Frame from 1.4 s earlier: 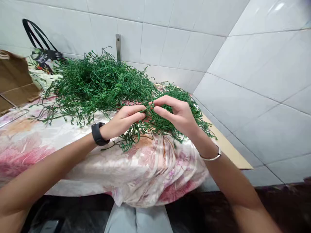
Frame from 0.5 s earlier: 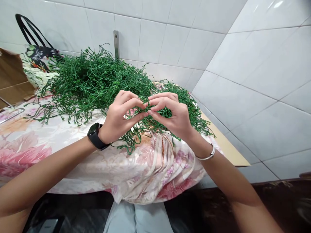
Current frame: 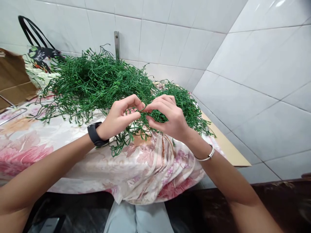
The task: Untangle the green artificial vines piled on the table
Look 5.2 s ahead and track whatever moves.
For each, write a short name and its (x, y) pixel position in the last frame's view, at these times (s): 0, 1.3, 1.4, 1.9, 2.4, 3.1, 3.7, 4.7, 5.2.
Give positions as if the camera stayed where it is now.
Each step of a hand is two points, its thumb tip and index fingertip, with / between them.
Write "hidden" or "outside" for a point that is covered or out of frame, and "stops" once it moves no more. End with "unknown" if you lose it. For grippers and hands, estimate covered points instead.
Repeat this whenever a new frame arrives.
small tangled bunch of green artificial vines: (130, 130) (130, 131) (129, 130) (130, 131) (131, 131) (132, 133) (130, 137) stops
left hand: (139, 113)/(141, 110) (151, 120)/(151, 113) (149, 119)/(150, 113) (149, 115)/(149, 111) (149, 116)/(147, 116) (146, 115)/(144, 116) (148, 122)/(145, 119) (145, 122)/(143, 120) (145, 122)/(144, 122)
right hand: (149, 114)/(146, 112) (149, 116)/(147, 115) (149, 116)/(145, 113) (151, 113)/(144, 109) (150, 116)/(148, 111) (148, 116)/(147, 111) (150, 115)/(152, 118) (150, 123)/(148, 120) (151, 120)/(150, 121)

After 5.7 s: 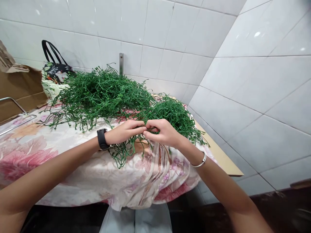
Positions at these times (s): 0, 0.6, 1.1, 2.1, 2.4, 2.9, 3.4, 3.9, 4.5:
small tangled bunch of green artificial vines: (128, 143) (127, 144) (127, 142) (130, 136) (131, 136) (129, 140) (122, 143) (116, 150) (115, 157)
left hand: (148, 130)/(145, 135) (148, 134)/(149, 140) (146, 128)/(141, 136) (145, 121)/(152, 108) (145, 124)/(145, 119) (144, 122)/(140, 126) (143, 128)/(134, 132) (142, 140)/(129, 142) (145, 147)/(129, 146)
right hand: (145, 132)/(149, 134) (144, 127)/(152, 135) (148, 123)/(161, 130) (145, 121)/(145, 119) (146, 121)/(146, 119) (147, 122)/(144, 125) (140, 134)/(147, 131) (143, 139)/(149, 140) (147, 144)/(157, 141)

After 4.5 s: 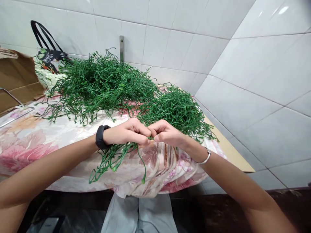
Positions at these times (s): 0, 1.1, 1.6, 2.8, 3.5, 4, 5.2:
small tangled bunch of green artificial vines: (118, 154) (128, 122) (138, 127) (139, 129) (138, 130) (138, 132) (134, 133)
left hand: (151, 144)/(133, 143) (132, 95)/(138, 97) (147, 113)/(156, 100) (143, 116)/(142, 114) (144, 115)/(144, 114) (149, 119)/(145, 117) (149, 118)/(147, 120)
right hand: (153, 140)/(164, 137) (157, 109)/(154, 109) (159, 109)/(157, 98) (151, 118)/(152, 121) (150, 117)/(149, 117) (150, 118)/(151, 118) (155, 112)/(154, 111)

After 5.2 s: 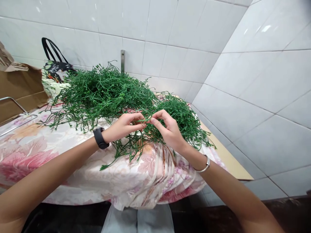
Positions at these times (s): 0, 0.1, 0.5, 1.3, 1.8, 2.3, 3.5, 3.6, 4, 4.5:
small tangled bunch of green artificial vines: (132, 140) (132, 141) (130, 141) (130, 149) (130, 148) (129, 148) (130, 149) (130, 150) (131, 153) (130, 154)
left hand: (147, 126)/(145, 127) (147, 126)/(145, 126) (145, 123)/(145, 123) (152, 131)/(144, 136) (147, 125)/(145, 122) (147, 125)/(149, 122) (146, 126)/(147, 126) (146, 125)/(147, 124) (149, 127)/(144, 133) (147, 126)/(143, 132)
right hand: (152, 120)/(152, 119) (152, 119)/(153, 119) (155, 117)/(156, 117) (152, 122)/(152, 122) (152, 121)/(152, 123) (153, 121)/(153, 121) (149, 128)/(151, 134) (149, 127)/(150, 133) (149, 127)/(155, 134) (147, 126)/(152, 132)

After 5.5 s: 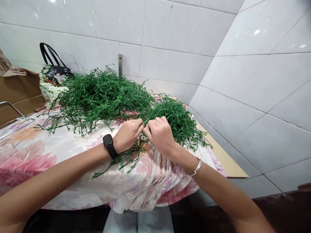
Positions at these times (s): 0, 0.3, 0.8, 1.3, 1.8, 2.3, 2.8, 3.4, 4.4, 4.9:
small tangled bunch of green artificial vines: (128, 153) (128, 153) (129, 152) (129, 145) (127, 145) (128, 146) (128, 146) (128, 145) (125, 145) (129, 151)
left hand: (144, 124)/(139, 131) (143, 124)/(140, 132) (143, 123)/(140, 130) (144, 120)/(144, 118) (141, 119)/(146, 121) (145, 126)/(148, 126) (146, 127)/(146, 129) (146, 125)/(144, 127) (137, 127)/(138, 127) (151, 122)/(127, 136)
right hand: (144, 124)/(148, 129) (144, 125)/(147, 129) (145, 124)/(148, 128) (147, 120)/(146, 120) (147, 121)/(141, 117) (146, 126)/(147, 125) (145, 125)/(146, 127) (146, 124)/(145, 124) (144, 125)/(143, 127) (149, 126)/(155, 135)

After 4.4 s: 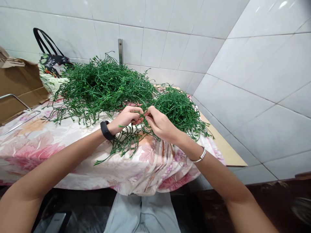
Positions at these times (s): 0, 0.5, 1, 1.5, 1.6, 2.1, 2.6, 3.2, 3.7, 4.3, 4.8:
small tangled bunch of green artificial vines: (129, 136) (132, 142) (138, 152) (123, 104) (129, 111) (143, 119) (142, 122) (142, 124) (141, 125) (139, 123) (143, 121)
left hand: (140, 119)/(141, 119) (155, 114)/(130, 128) (137, 108)/(116, 129) (126, 74)/(131, 82) (139, 80)/(141, 84) (153, 98)/(154, 107) (155, 105)/(148, 107) (151, 111)/(141, 115) (152, 111)/(143, 115) (147, 102)/(145, 109) (144, 98)/(146, 104)
right hand: (147, 117)/(146, 119) (152, 118)/(158, 127) (181, 113)/(185, 130) (193, 80)/(186, 82) (183, 78)/(178, 73) (156, 103)/(157, 102) (156, 108)/(156, 108) unknown

